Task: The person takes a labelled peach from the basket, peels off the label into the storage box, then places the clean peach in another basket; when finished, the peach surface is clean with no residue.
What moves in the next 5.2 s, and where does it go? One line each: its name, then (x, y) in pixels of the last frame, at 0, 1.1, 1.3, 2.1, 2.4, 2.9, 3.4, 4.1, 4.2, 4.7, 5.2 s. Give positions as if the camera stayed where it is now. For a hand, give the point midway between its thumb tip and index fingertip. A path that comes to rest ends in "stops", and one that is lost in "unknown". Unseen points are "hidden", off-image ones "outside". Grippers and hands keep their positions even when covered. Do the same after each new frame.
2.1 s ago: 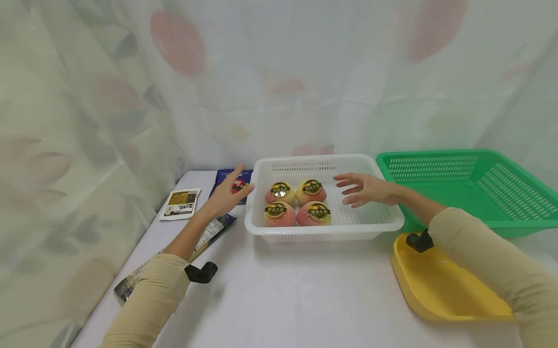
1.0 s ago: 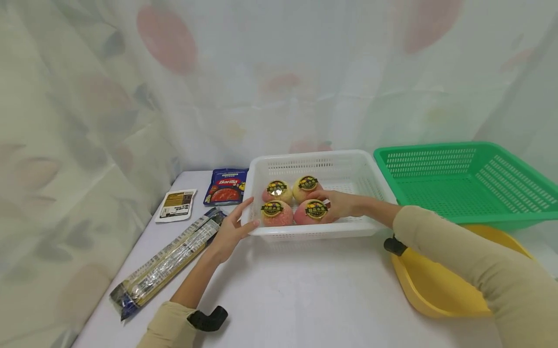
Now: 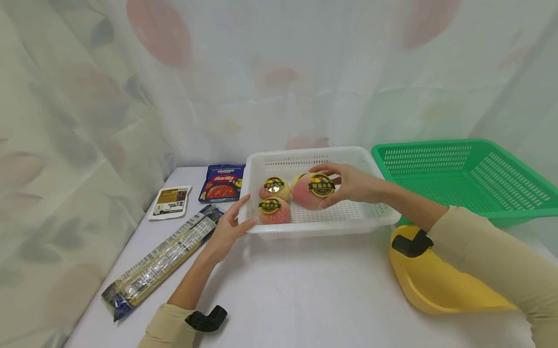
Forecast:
pink and yellow peach: (312, 191) (319, 270) stops
round black and gold fruit label: (321, 187) (325, 263) (325, 263) (326, 263) (326, 263) (327, 264) (327, 263) (326, 263) (325, 263) (342, 246) (412, 239)
left hand: (245, 207) (246, 206) (240, 202) (300, 248) (307, 259) (311, 265) stops
right hand: (309, 189) (314, 268) (314, 269) (314, 266) (314, 268) (316, 264) (336, 252) (326, 260) (327, 260) (346, 244) (416, 239)

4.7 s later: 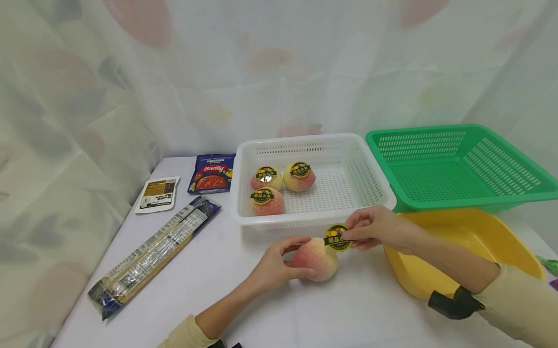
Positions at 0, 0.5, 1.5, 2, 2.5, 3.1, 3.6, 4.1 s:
round black and gold fruit label: (337, 238) (407, 228) (403, 244) stops
left hand: (306, 257) (305, 256) (306, 256) (306, 256) (305, 257) (306, 257) (286, 232) (223, 190)
right hand: (341, 235) (410, 228) (401, 242) (405, 231) (361, 237) (312, 252) stops

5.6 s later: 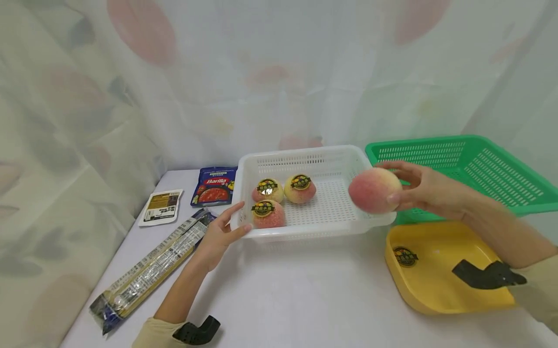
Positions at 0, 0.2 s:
pink and yellow peach: (374, 190) (391, 160)
right hand: (375, 185) (392, 153)

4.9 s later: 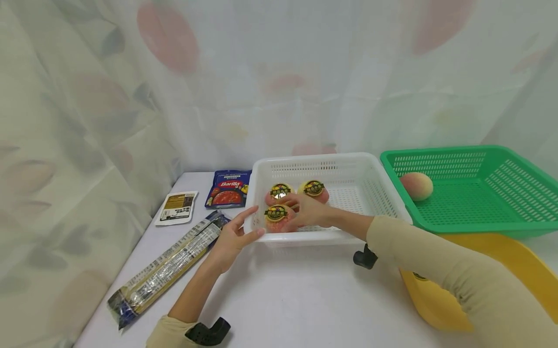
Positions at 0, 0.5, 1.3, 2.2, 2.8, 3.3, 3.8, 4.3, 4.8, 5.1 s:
pink and yellow peach: (280, 219) (279, 220) (301, 200) (326, 287) stops
round black and gold fruit label: (276, 214) (274, 214) (304, 188) (325, 276) (326, 279) stops
left hand: (253, 219) (253, 219) (254, 219) (254, 218) (248, 213) (272, 228) (320, 279) stops
right hand: (273, 218) (272, 219) (299, 197) (324, 279) (324, 283) (324, 282) (325, 283) (325, 282) (342, 258) (339, 269)

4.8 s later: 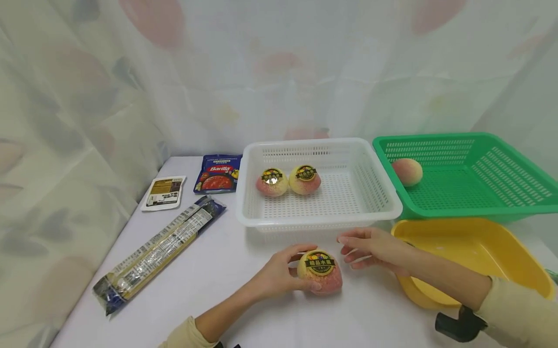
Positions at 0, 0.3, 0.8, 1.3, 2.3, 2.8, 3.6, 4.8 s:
round black and gold fruit label: (320, 263) (321, 263) (320, 263) (339, 248) (424, 273) (421, 278) stops
right hand: (333, 244) (330, 255) (323, 260) (342, 244) (426, 271) (423, 277) (407, 240) (316, 262)

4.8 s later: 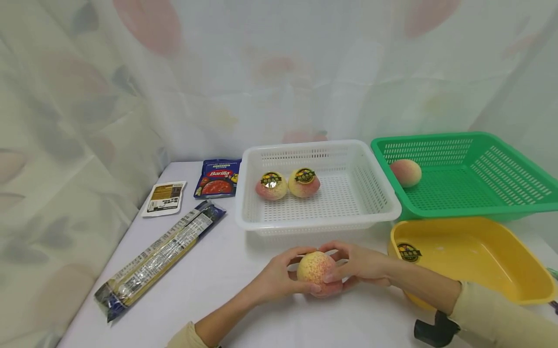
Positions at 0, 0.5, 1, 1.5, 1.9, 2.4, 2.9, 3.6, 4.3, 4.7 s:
pink and yellow peach: (319, 275) (319, 275) (319, 276) (320, 277) (340, 245) (401, 174) (420, 182) (417, 197) stops
left hand: (311, 268) (258, 213) (235, 201) (243, 208) stops
right hand: (316, 265) (315, 266) (314, 267) (313, 268) (336, 236) (401, 167) (422, 176) (415, 189) (430, 173) unknown

